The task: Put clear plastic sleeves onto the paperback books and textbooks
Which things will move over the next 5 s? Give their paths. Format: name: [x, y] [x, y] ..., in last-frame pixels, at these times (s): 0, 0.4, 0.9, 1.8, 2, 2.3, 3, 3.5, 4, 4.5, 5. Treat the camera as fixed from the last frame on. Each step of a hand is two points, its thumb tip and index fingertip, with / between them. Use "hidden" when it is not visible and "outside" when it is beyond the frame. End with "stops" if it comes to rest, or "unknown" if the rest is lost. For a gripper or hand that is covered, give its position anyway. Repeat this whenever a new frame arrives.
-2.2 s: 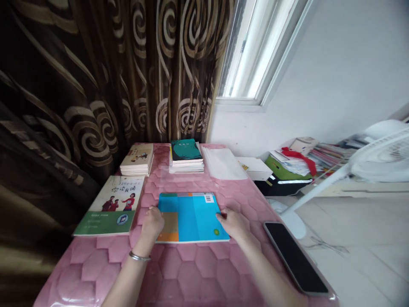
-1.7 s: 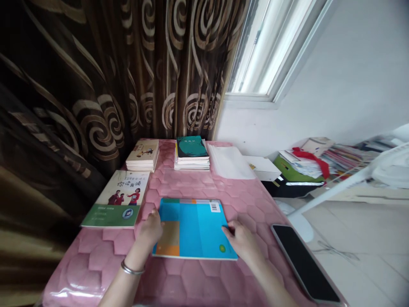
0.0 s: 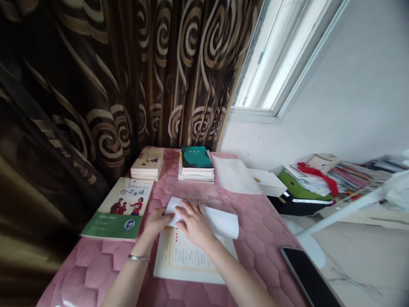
left hand: [174, 215]/[172, 218] [169, 195]/[167, 198] [173, 201]/[172, 194] [173, 206]/[168, 193] [172, 205]/[168, 192] [172, 204]/[167, 191] [172, 204]/[166, 191] [171, 205]/[166, 195] [170, 205]/[165, 196] [171, 206]/[170, 203] [171, 204]/[169, 206]
right hand: [179, 221]/[176, 207] [175, 228]/[174, 212] [175, 226]/[174, 209] [173, 230]/[171, 213] [175, 228]/[172, 214] [203, 207]/[207, 198] [221, 204]/[226, 198] [220, 209]/[223, 198] [223, 209]/[228, 195] [224, 207]/[224, 202] [225, 206]/[225, 211]

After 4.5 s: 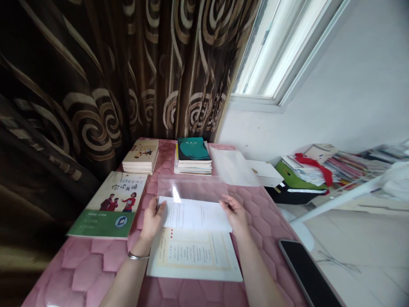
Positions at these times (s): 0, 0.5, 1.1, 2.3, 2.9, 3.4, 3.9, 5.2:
left hand: [165, 202]/[163, 199] [164, 200]/[163, 202] [163, 201]/[161, 204] [165, 202]/[162, 198] [164, 202]/[161, 198] [165, 202]/[162, 204] [164, 203]/[162, 203] [164, 203]/[159, 209]
right hand: [221, 201]/[221, 196] [222, 201]/[222, 206] [226, 202]/[225, 201] [225, 203]/[226, 205] [223, 202]/[223, 203] [224, 201]/[225, 205] [223, 201]/[226, 202] [224, 207]/[228, 204]

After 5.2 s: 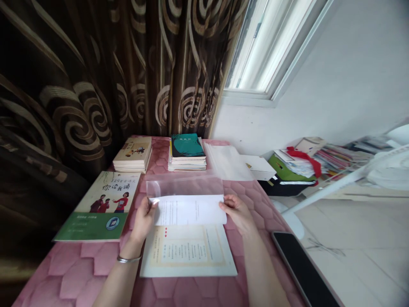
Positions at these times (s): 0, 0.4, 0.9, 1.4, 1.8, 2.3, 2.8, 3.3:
left hand: [157, 202]/[151, 208] [158, 202]/[154, 201] [157, 203]/[153, 196] [155, 201]/[150, 197] [155, 202]/[151, 193] [155, 203]/[149, 193] [152, 200]/[145, 200] [153, 199]/[151, 207]

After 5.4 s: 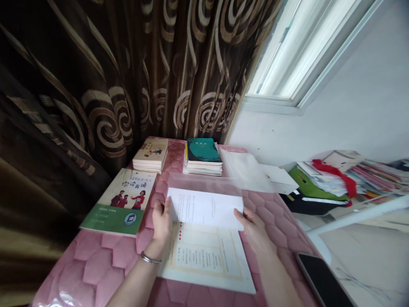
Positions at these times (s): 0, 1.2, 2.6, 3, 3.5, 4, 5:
left hand: [169, 199]/[166, 208] [168, 201]/[168, 210] [169, 202]/[162, 199] [170, 199]/[168, 201] [174, 201]/[173, 203] stops

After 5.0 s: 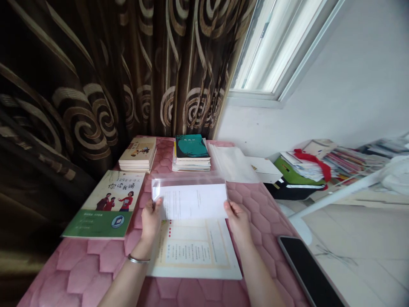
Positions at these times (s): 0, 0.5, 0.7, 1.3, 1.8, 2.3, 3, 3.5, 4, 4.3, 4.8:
left hand: [161, 199]/[160, 205] [156, 200]/[151, 204] [157, 200]/[156, 206] stops
right hand: [223, 203]/[223, 211] [221, 203]/[222, 211] [221, 203]/[222, 210] [221, 204]/[221, 210] [221, 204]/[221, 209] [224, 205]/[222, 206] [221, 208]/[219, 207] [221, 204]/[220, 208] [222, 202]/[221, 208] [222, 201]/[223, 211] [224, 200]/[222, 202]

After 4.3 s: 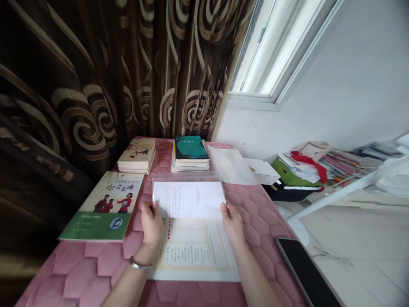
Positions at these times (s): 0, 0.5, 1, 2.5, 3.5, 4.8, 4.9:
right hand: [221, 203]/[222, 213] [223, 202]/[221, 203] [224, 201]/[222, 209] [223, 203]/[223, 213] [222, 206]/[221, 210] stops

